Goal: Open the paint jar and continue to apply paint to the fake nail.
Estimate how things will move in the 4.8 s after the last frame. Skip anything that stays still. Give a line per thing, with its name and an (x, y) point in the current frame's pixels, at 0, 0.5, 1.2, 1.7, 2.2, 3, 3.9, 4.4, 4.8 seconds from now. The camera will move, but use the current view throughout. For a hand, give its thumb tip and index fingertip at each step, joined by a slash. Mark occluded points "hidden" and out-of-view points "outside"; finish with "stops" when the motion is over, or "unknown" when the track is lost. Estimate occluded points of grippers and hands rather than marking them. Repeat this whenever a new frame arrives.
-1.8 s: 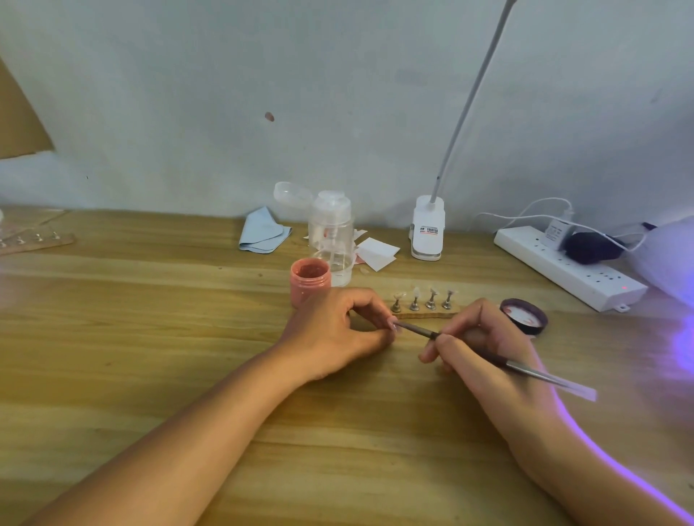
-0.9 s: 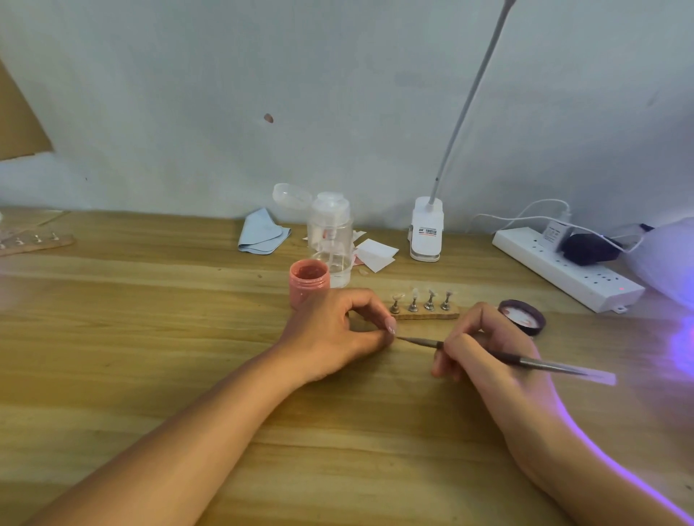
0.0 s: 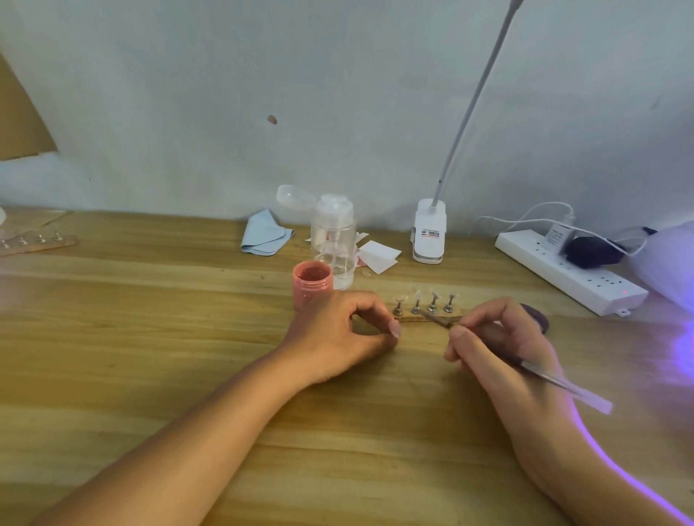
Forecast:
thin nail art brush: (514, 360) (365, 243) (511, 339) (492, 358) (497, 351) (494, 344) (346, 247) (465, 282) (497, 354)
right hand: (447, 334)/(459, 332) (341, 246)/(347, 250) (454, 309)/(452, 319) (436, 336)/(445, 345) (447, 321)/(449, 327) (444, 319)/(455, 342) (330, 253)/(331, 259) (429, 264)/(420, 271) (446, 334)/(452, 343)

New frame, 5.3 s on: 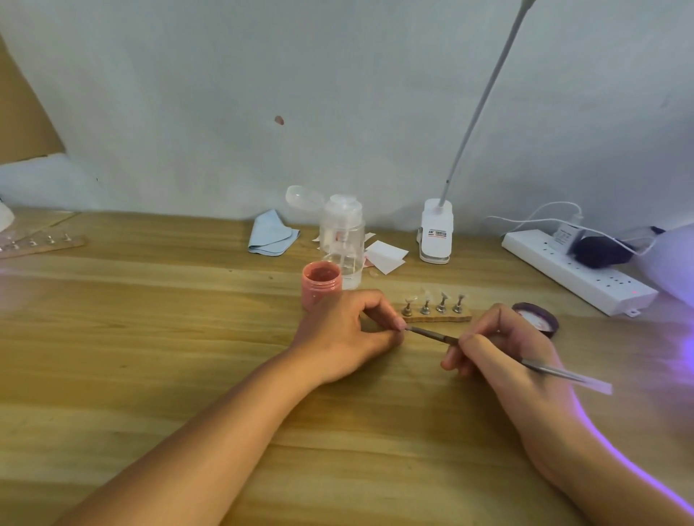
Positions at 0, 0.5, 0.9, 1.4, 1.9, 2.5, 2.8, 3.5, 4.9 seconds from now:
thin nail art brush: (509, 358) (511, 355) (420, 252) (381, 236) (513, 354) (503, 358) (497, 358) (503, 360) (538, 353)
fake nail on metal stand: (400, 324) (400, 325) (403, 324) (398, 320) (396, 323) (397, 323) (397, 324) (399, 323) (395, 307)
left hand: (404, 337)/(403, 332) (404, 335)/(403, 331) (401, 334)/(403, 331) (396, 329)/(400, 326) (398, 330)/(401, 327) (401, 332)/(401, 327) (402, 333)/(401, 327) (404, 334)/(403, 327) (398, 316)/(397, 313)
right hand: (456, 344)/(464, 350) (461, 334)/(467, 340) (395, 258)/(390, 253) (368, 229)/(367, 246) (462, 329)/(466, 340) (455, 340)/(459, 346) (439, 338)/(452, 341) (444, 340)/(458, 341) (492, 324)/(494, 340)

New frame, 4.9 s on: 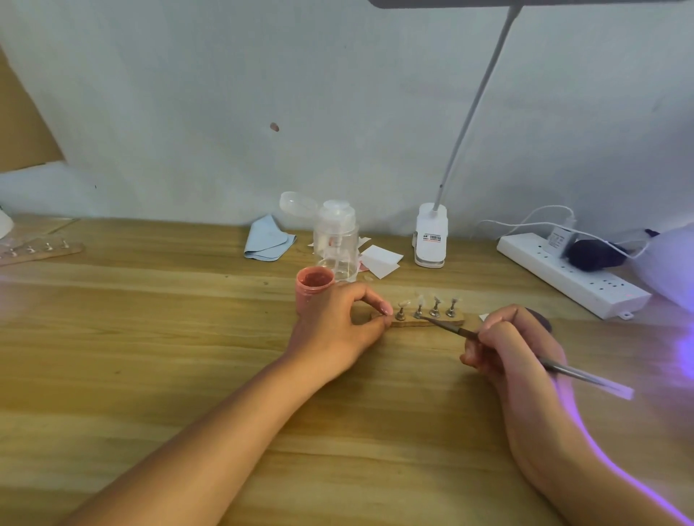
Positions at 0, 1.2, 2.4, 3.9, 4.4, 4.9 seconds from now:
thin nail art brush: (527, 356) (520, 346) (540, 346) (535, 352) (514, 360) (539, 356)
fake nail on metal stand: (401, 310) (401, 310) (403, 349) stops
left hand: (391, 320)/(389, 317) (394, 318)/(394, 283) (418, 357)/(406, 343) (411, 354)/(415, 351) stops
right hand: (482, 328)/(483, 343) (481, 321)/(483, 329) (475, 316)/(471, 325) (467, 340)/(476, 353) (446, 348)/(460, 353) (460, 337)/(477, 347)

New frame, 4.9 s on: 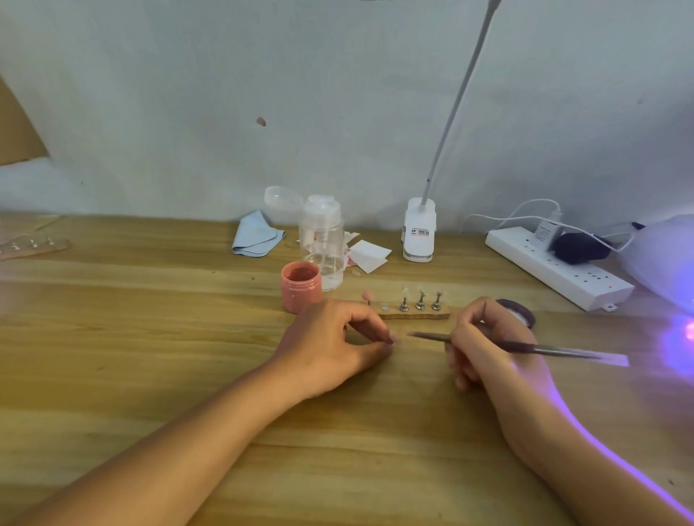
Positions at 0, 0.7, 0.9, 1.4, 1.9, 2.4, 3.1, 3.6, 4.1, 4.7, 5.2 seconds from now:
thin nail art brush: (517, 347) (513, 343) (493, 343) (513, 343) (515, 345) (512, 349) (461, 351) (474, 338) (445, 351) (439, 339) (441, 341)
fake nail on metal stand: (367, 297) (367, 297) (367, 297) (367, 297) (367, 297) (367, 297) (367, 297) (367, 297) (388, 341) (383, 337) (367, 316)
fake nail on metal stand: (390, 338) (390, 339) (389, 340) (390, 339) (395, 337) (392, 327) (415, 330) (431, 315) (412, 335) (403, 337) (384, 317)
fake nail on metal stand: (403, 300) (403, 300) (403, 300) (403, 300) (403, 300) (403, 300) (403, 300) (403, 300) (430, 334) (427, 337) (420, 330)
wooden nail holder strip: (403, 313) (403, 313) (403, 313) (403, 313) (403, 313) (403, 313) (403, 313) (402, 313) (426, 337) (417, 344) (405, 331)
left hand: (392, 348)/(395, 344) (392, 348)/(392, 343) (392, 344)/(390, 338) (392, 344)/(388, 339) (397, 343)/(399, 338) (394, 336)/(398, 332) (408, 335)/(414, 315) (384, 327)/(360, 282) (398, 348)/(396, 326) (388, 350)/(398, 331) (373, 328)/(368, 293)
right hand: (441, 329)/(457, 339) (445, 339)/(458, 351) (432, 330)/(445, 342) (447, 334)/(459, 351) (445, 332)/(460, 344) (467, 299)/(455, 295) (407, 340)/(432, 311) (419, 332)/(451, 305) (414, 345)/(429, 324) (409, 348)/(424, 322) (415, 338)/(428, 319)

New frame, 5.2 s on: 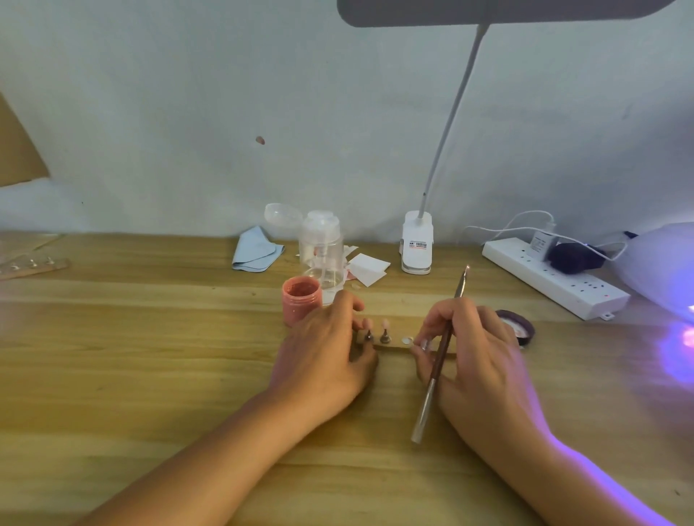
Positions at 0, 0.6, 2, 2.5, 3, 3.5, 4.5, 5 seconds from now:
thin nail art brush: (442, 354) (447, 362) (466, 298) (331, 253) (432, 280) (492, 362) (417, 237) (327, 255)
fake nail on metal stand: (368, 330) hidden (357, 307) stops
fake nail on metal stand: (385, 331) hidden (373, 309) stops
fake nail on metal stand: (421, 344) (424, 349) (394, 347) (393, 345) (390, 345) (394, 350) (397, 348) (387, 341)
wooden nail holder strip: (406, 344) (394, 322) stops
left hand: (375, 342)/(368, 307) (435, 378)/(415, 345) (394, 350)/(397, 353) (399, 350)/(398, 348) (390, 355)/(386, 354) (395, 358)/(393, 352) (395, 355)/(398, 352) (387, 343)/(386, 340)
right hand: (416, 351)/(429, 333) (414, 352)/(443, 339) (417, 279)/(418, 280) (309, 266)/(319, 276) (402, 274)/(393, 279) (428, 353)/(433, 355) (379, 253)/(386, 245) (314, 259)/(316, 262)

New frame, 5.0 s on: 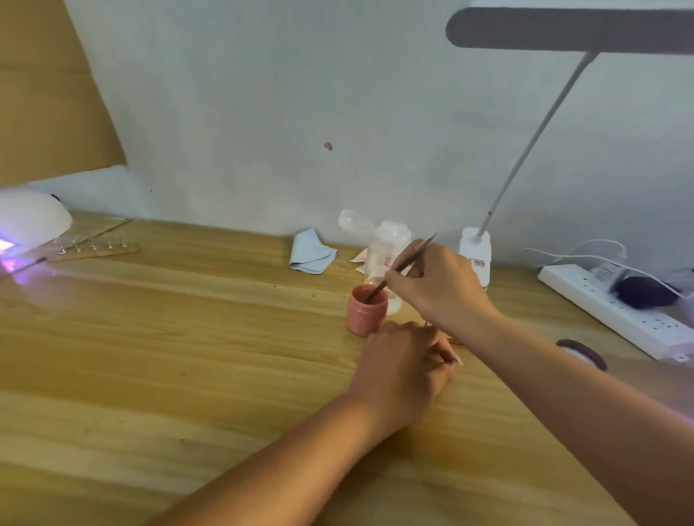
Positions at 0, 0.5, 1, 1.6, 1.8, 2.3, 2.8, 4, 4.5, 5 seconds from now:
thin nail art brush: (401, 268) (586, 384) (574, 391) (575, 391) (578, 385) (585, 384) (571, 382) (427, 267) (494, 293) (556, 382)
fake nail on metal stand: (458, 360) (458, 362) (458, 364) (457, 362) (459, 363) (456, 363) (449, 363) (449, 355) (445, 355) (443, 357)
left hand: (456, 362)/(454, 359) (456, 373)/(460, 368) (456, 370)/(460, 366) (459, 370)/(461, 365) (459, 372)/(464, 370) (453, 372)/(460, 370) (448, 370)/(452, 368) (447, 363)/(453, 364) (441, 361)/(449, 361) (446, 366)/(449, 363)
right hand: (388, 270)/(389, 273) (511, 362)/(515, 367) (501, 369)/(505, 376) (502, 370)/(505, 376) (510, 365)/(517, 374) (514, 357)/(516, 365) (505, 364)/(511, 372) (401, 273)/(406, 281) (465, 279)/(453, 283) (499, 363)/(505, 373)

